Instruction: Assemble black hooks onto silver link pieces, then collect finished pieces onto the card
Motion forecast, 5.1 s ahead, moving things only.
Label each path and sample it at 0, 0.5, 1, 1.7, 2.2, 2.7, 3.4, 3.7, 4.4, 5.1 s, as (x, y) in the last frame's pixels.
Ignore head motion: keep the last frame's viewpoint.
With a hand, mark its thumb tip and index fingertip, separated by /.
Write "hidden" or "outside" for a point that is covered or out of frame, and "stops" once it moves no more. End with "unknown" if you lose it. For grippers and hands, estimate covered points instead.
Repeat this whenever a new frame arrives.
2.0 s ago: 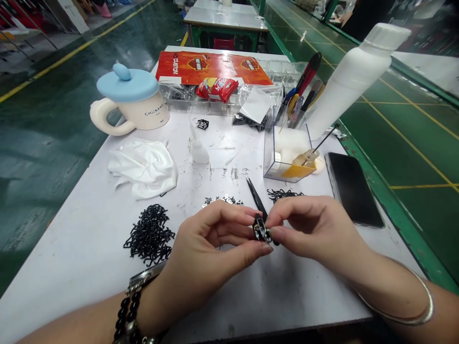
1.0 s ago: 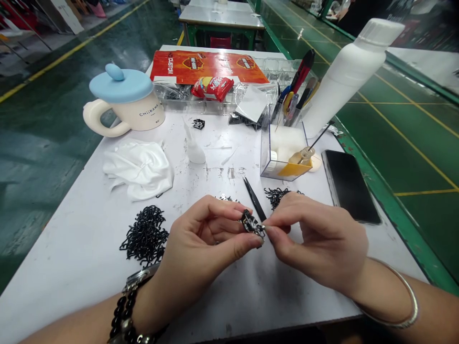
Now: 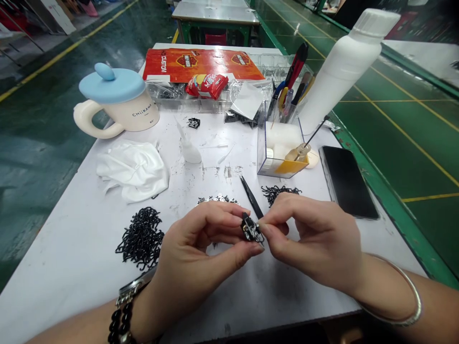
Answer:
black and silver link assembly: (251, 229) (251, 229) (248, 231) (246, 231) (242, 228) (241, 231) (247, 228) (248, 223) (258, 231) (255, 241)
left hand: (258, 250)/(245, 230) (258, 248)/(244, 230) (256, 249)/(242, 232) (253, 248)/(241, 235) (247, 246)/(236, 234) (248, 252)/(235, 241) (254, 246)/(242, 227) (252, 239)/(243, 213) (256, 243)/(252, 218) (257, 247)/(244, 235)
right hand: (268, 227)/(267, 238) (267, 228)/(263, 238) (257, 231)/(260, 234) (259, 234)/(274, 244) (264, 239)/(264, 248) (270, 248)/(254, 243) (274, 235)/(261, 237) (275, 228)/(259, 225) (264, 245)/(257, 216) (264, 254)/(249, 227)

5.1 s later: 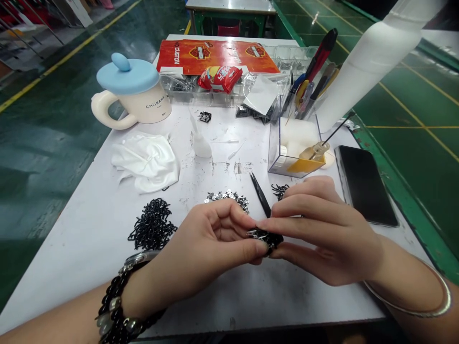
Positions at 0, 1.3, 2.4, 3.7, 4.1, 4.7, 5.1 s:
black and silver link assembly: (267, 240) (274, 249) (258, 224) (243, 209) (242, 210) (245, 216) (248, 219)
black tweezers: (263, 201) (263, 201) (263, 201) hidden (294, 214) (294, 197) (292, 202)
left hand: (269, 245)/(256, 232) (269, 254)/(261, 234) (260, 230)/(242, 217) (249, 211)/(232, 204) (247, 207)/(234, 208) (251, 216)/(241, 213) (250, 222)/(246, 220)
right hand: (276, 253)/(262, 225) (283, 261)/(268, 231) (283, 209)/(268, 209) unknown

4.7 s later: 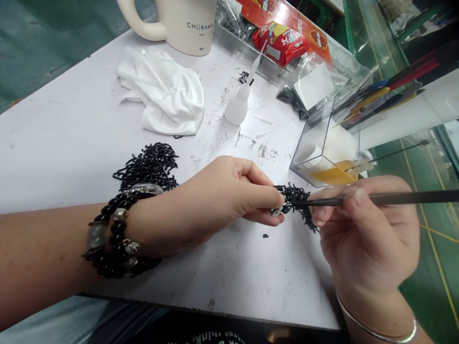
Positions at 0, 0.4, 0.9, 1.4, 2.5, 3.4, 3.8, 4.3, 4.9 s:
black and silver link assembly: (282, 201) (281, 205) (282, 206) (280, 204) (286, 209) (284, 215) (283, 209) stops
black tweezers: (377, 199) (366, 203) (368, 203) (367, 207) (377, 220) (381, 203) (409, 233) (402, 248) (375, 276)
left hand: (288, 202)/(278, 195) (281, 210)/(279, 205) (287, 208)/(276, 203) (287, 205)/(278, 202) (284, 212)/(278, 206) (284, 221)/(280, 211) (284, 213)/(272, 200) (285, 218)/(274, 201) (285, 220)/(272, 203)
right hand: (350, 195)/(364, 196) (344, 197)/(360, 198) (353, 198)/(366, 197) (351, 202)/(364, 201) (405, 214)/(431, 213) (344, 203)/(357, 202) (377, 233)/(413, 221) (346, 248)/(379, 242) (334, 250)/(328, 247)

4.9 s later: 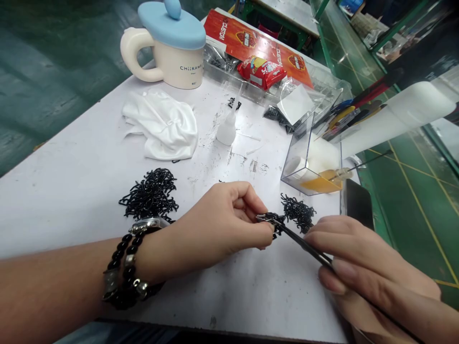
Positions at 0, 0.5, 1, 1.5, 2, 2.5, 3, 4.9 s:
black and silver link assembly: (273, 224) (273, 224) (275, 222) (275, 222) (272, 223) (286, 224) (295, 242) (273, 242)
black tweezers: (351, 280) (355, 282) (362, 278) (371, 273) (337, 275) (275, 258) stops
left hand: (273, 233)/(262, 217) (274, 233)/(261, 216) (274, 230)/(260, 215) (275, 233)/(261, 212) (272, 232)/(260, 212) (289, 231)/(268, 210) (298, 252)/(276, 228) (263, 247)/(279, 220)
right hand: (319, 259)/(309, 256) (322, 253)/(314, 247) unknown

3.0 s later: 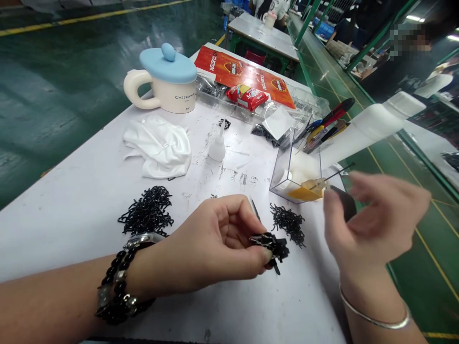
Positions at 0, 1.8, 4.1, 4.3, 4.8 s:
black and silver link assembly: (272, 247) (255, 248) (258, 245) stops
left hand: (275, 255)/(257, 236) (248, 254)/(258, 228) stops

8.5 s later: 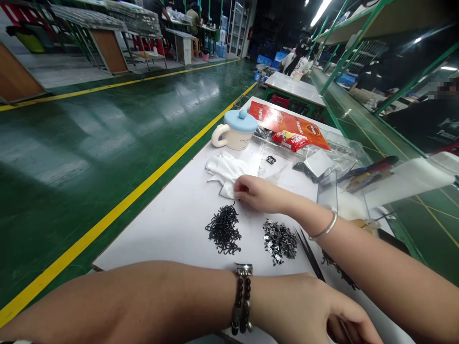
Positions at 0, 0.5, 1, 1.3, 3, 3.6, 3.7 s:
black and silver link assembly: hidden hidden hidden outside hidden (375, 300) (374, 300)
small black hook: hidden hidden hidden (228, 202) (420, 285) (384, 297) (384, 297)
right hand: (239, 195)/(237, 194) (240, 194)/(234, 196) (237, 204)/(233, 208) (235, 203)/(232, 205) (418, 290)/(422, 276) (389, 302)/(390, 302) (386, 302)/(392, 303)

